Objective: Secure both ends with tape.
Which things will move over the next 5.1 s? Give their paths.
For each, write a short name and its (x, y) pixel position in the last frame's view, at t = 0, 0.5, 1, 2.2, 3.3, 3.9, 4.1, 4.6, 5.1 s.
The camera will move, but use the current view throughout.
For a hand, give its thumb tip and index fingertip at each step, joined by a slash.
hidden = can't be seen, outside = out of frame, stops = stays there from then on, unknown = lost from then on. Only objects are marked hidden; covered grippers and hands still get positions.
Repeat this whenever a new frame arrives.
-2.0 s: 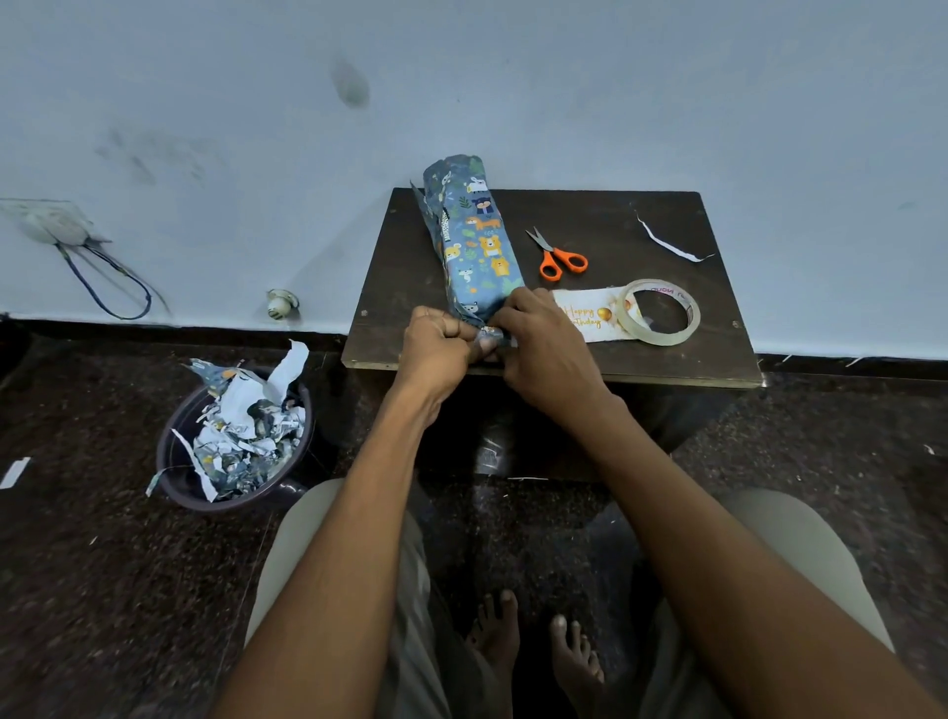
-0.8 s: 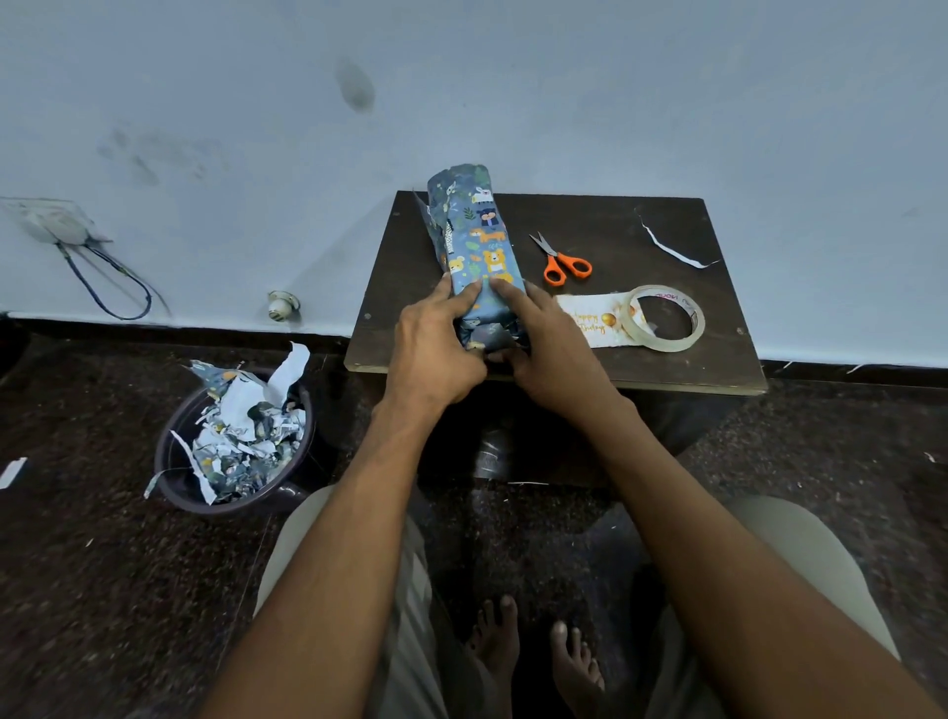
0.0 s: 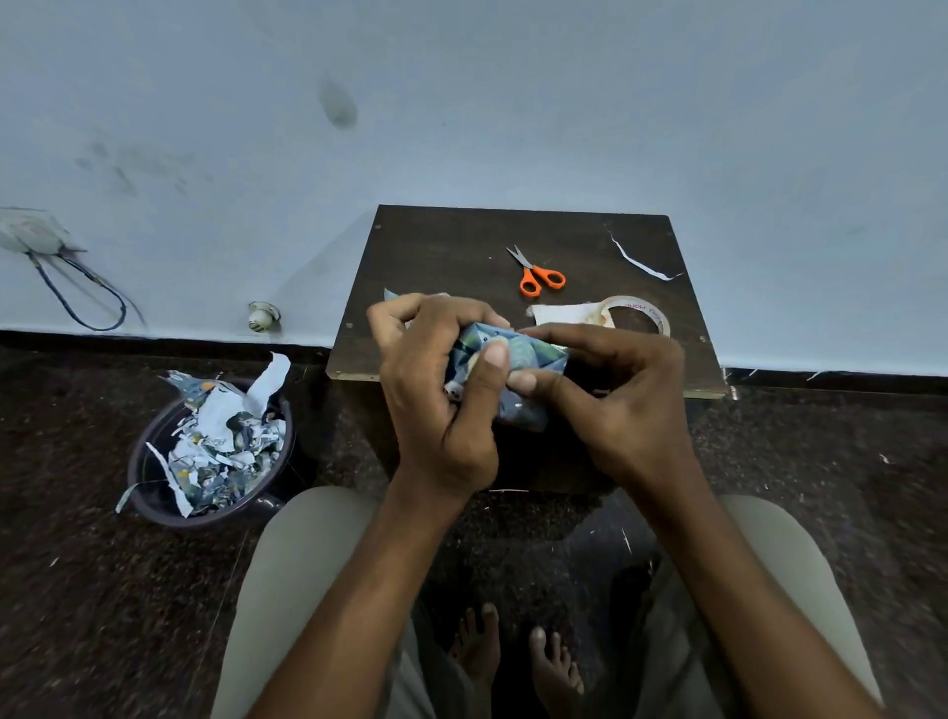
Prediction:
box wrapped in blue animal-print paper: (504, 374) (555, 423) (562, 436) (554, 431) (551, 435) (566, 429) (564, 430) (542, 473) (546, 478)
left hand: (485, 343)/(497, 331) (514, 387)/(530, 383) (549, 405)/(551, 394) (527, 380)/(537, 329) (552, 385)/(536, 326) (598, 436)/(587, 381) (594, 444)/(590, 379) (566, 439)/(562, 377) (570, 446)/(567, 388)
right hand: (520, 368)/(525, 335) (574, 403)/(543, 388) (586, 395)/(583, 424) (591, 376)/(567, 408) (576, 377)/(562, 352) (609, 378)/(600, 348) (610, 373)/(600, 348) (590, 323)/(561, 348) (607, 346)/(608, 331)

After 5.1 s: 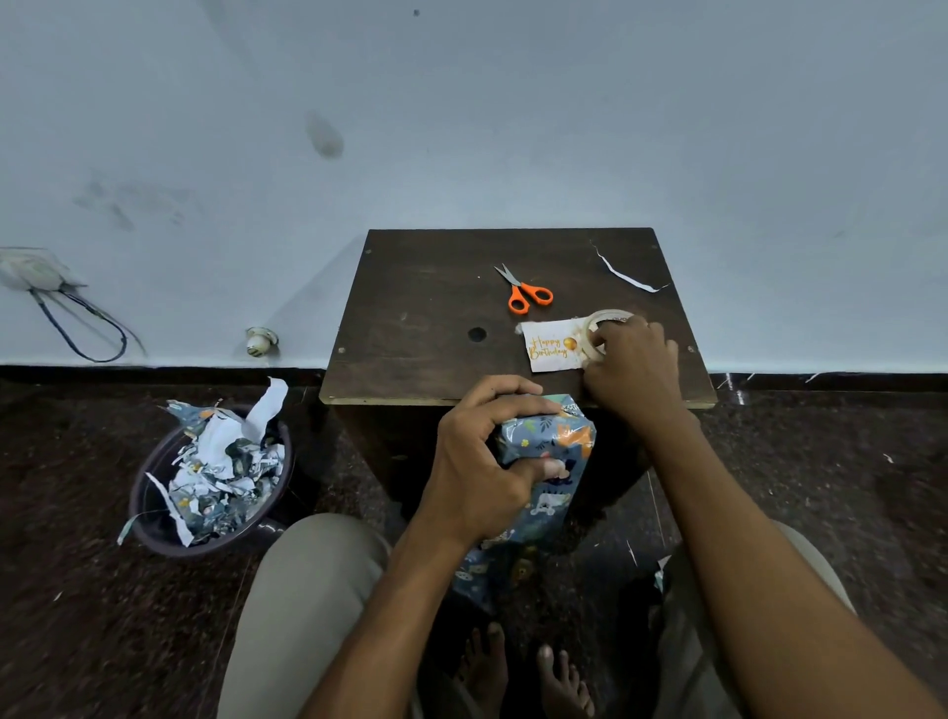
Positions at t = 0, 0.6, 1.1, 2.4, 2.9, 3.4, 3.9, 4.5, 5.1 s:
box wrapped in blue animal-print paper: (536, 497) (530, 498) (523, 498) (547, 515) (557, 485) (549, 503) (558, 488) stops
roll of clear tape: (609, 334) (557, 337) (542, 338) (563, 370) (566, 380) (539, 366) (568, 389) (552, 372) (562, 384)
left hand: (559, 464)/(554, 406) (549, 460)/(548, 400) (549, 458)/(545, 397) (573, 496)/(576, 416) (561, 514)/(585, 429) (565, 504)/(572, 417) (559, 526)/(585, 439) (566, 515)/(577, 426) (547, 522)/(577, 439)
right hand: (597, 361)/(597, 345) (571, 371)/(565, 359) (556, 371)/(556, 352) (572, 369)/(576, 379) (581, 360)/(588, 372) (552, 392)/(561, 383) (577, 361)/(572, 377) (562, 387)/(561, 378) (575, 383)/(558, 387)

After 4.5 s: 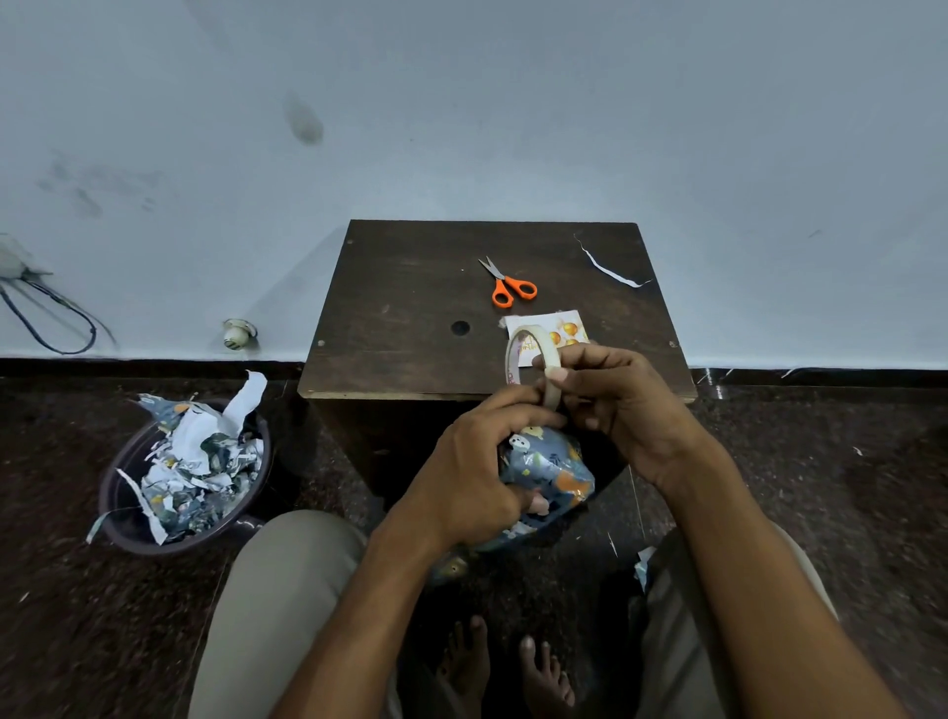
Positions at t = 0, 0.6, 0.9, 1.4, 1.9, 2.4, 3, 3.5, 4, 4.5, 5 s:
box wrapped in blue animal-print paper: (533, 486) (533, 481) (537, 484) (536, 492) (520, 501) (514, 518) (474, 503) (460, 493) (454, 494) (466, 502) (464, 504)
roll of clear tape: (533, 366) (543, 378) (550, 379) (551, 392) (542, 371) (543, 364) (526, 398) (531, 405) (521, 393) (529, 408) (527, 396)
left hand: (546, 509)/(559, 420) (528, 516)/(558, 434) (533, 524)/(562, 438) (525, 523)/(561, 447) (533, 511)/(548, 427) (545, 509)/(550, 417) (500, 503)/(524, 416) (490, 493)/(506, 416) (477, 474)/(484, 399) (499, 499)/(512, 416) (471, 479)/(495, 400)
right hand: (543, 381)/(542, 372) (557, 377)/(539, 381) (575, 369)/(544, 369) (562, 363)/(545, 393) (534, 398)/(524, 384) (540, 377)/(558, 386) (532, 385)/(531, 387) (555, 403)/(519, 403) (545, 395)/(520, 395) (546, 406)/(511, 402) (577, 409)/(525, 386)

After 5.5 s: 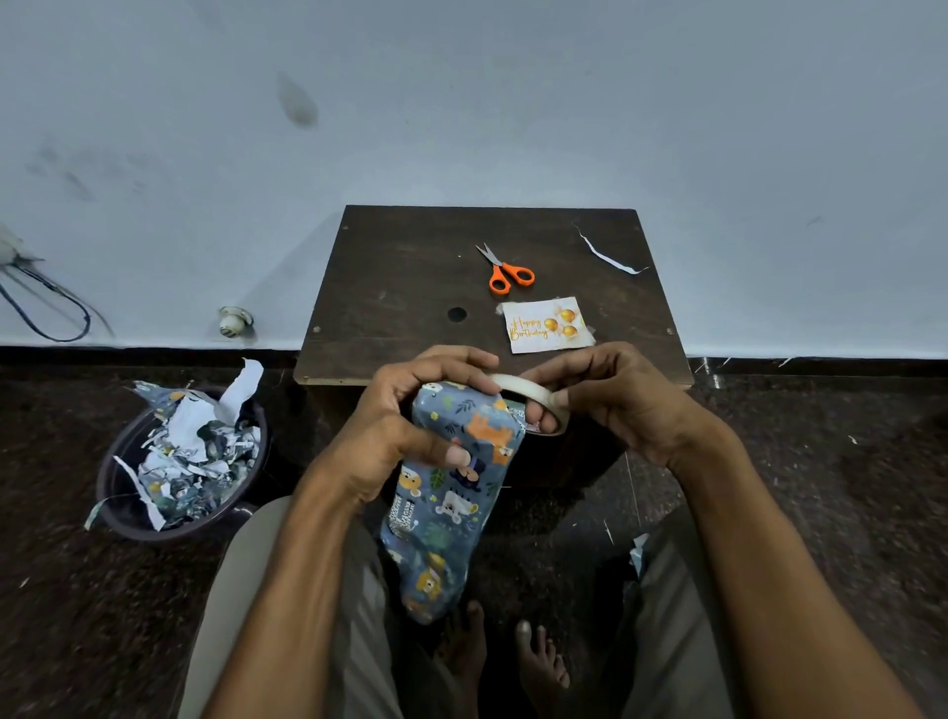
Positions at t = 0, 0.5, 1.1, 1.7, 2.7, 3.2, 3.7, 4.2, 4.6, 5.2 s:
box wrapped in blue animal-print paper: (450, 495) (465, 501) (476, 506) (463, 506) (464, 502) (464, 502) (461, 502) (486, 488) (476, 506) (473, 485)
roll of clear tape: (529, 402) (520, 391) (508, 369) (514, 376) (521, 382) (513, 376) (517, 373) (508, 332) (522, 381) (507, 407)
left hand: (463, 464)/(489, 395) (484, 493)/(515, 414) (455, 457)/(495, 383) (475, 479)/(512, 405) (482, 487)/(516, 411) (477, 485)/(509, 407) (487, 480)/(510, 406) (504, 461)/(488, 369) (514, 492)/(527, 377) (481, 495)/(508, 403)
right hand: (549, 404)/(521, 387) (555, 395)/(532, 386) (562, 389)/(527, 374) (544, 397)/(525, 404) (544, 376)/(522, 410) (546, 374)/(515, 393) (545, 355)/(529, 366) (531, 338)/(528, 340) (522, 359)/(556, 353) (535, 398)/(520, 407)

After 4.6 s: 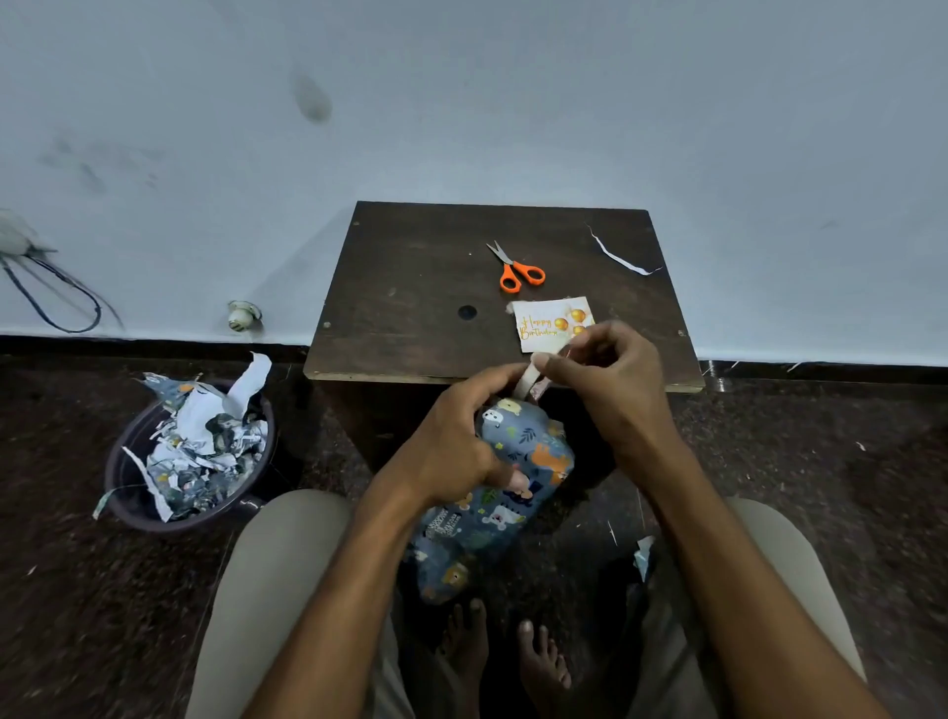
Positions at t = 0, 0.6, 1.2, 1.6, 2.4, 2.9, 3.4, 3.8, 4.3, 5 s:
box wrapped in blue animal-print paper: (486, 504) (483, 483) (470, 475) (459, 469) (457, 465) (451, 473) (448, 496) (453, 514) (459, 532) (458, 521)
roll of clear tape: (533, 379) (517, 406) (521, 403) (510, 397) (506, 392) (501, 384) (513, 403) (517, 409) (522, 407) (516, 393)
left hand: (523, 491)/(539, 376) (490, 493)/(519, 402) (484, 487)/(518, 392) (476, 482)/(509, 382) (474, 478)/(510, 379) (466, 456)/(492, 350) (463, 459)/(496, 372) (463, 456)/(500, 380) (470, 438)/(505, 378) (467, 440)/(495, 371)
right hand: (534, 358)/(568, 352) (546, 398)/(531, 406) (541, 395)/(522, 407) (543, 396)/(502, 394) (527, 381)/(508, 386) (520, 380)/(518, 360) (518, 380)/(515, 371) (518, 382)/(521, 380) (513, 383)/(525, 379) (525, 376)/(540, 370)

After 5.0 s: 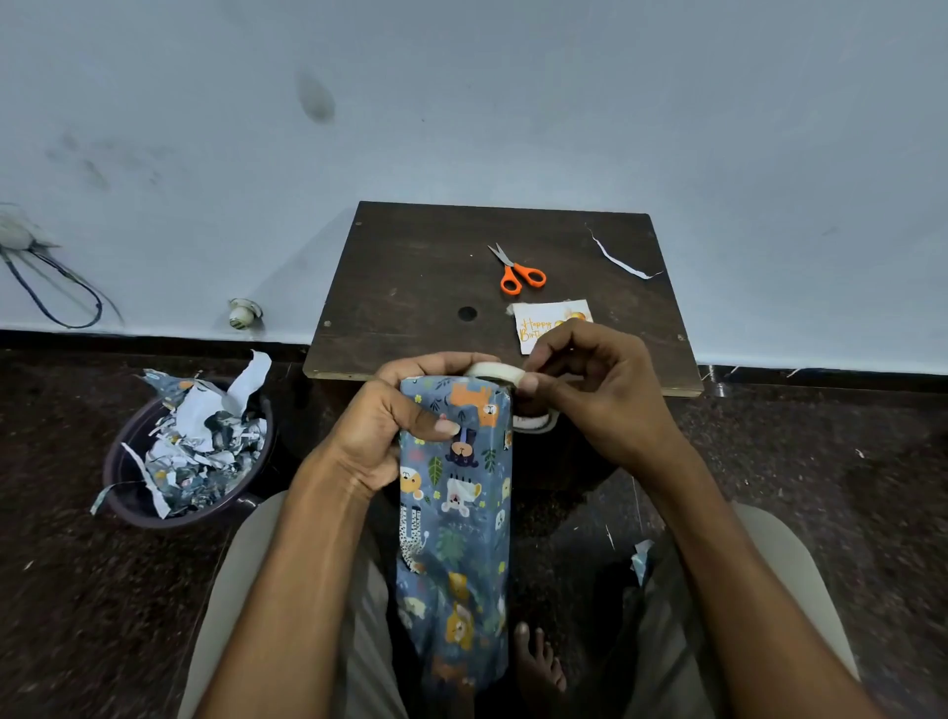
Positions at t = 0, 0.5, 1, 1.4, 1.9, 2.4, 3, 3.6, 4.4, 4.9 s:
box wrapped in blue animal-print paper: (455, 522) (492, 444) (467, 437) (463, 439) (500, 428) (450, 435) (454, 439) (437, 431) (433, 432) (485, 491)
roll of clear tape: (514, 394) (498, 356) (489, 353) (492, 353) (504, 352) (486, 351) (505, 356) (490, 347) (496, 353) (507, 374)
left hand: (465, 441)/(494, 373) (513, 428)/(494, 350) (508, 431)/(504, 349) (509, 429)/(508, 349) (513, 421)/(496, 344) (502, 433)/(500, 349) (508, 436)/(514, 350) (495, 431)/(510, 354) (494, 435)/(516, 358) (487, 450)/(498, 360)
right hand: (523, 378)/(538, 372) (535, 342)/(534, 357) (543, 344)/(534, 348) (543, 350)/(540, 367) (553, 337)/(553, 361) (538, 349)/(530, 357) (555, 358)/(547, 368) (544, 361)/(538, 370) (546, 369)/(540, 379) (528, 373)/(528, 358)

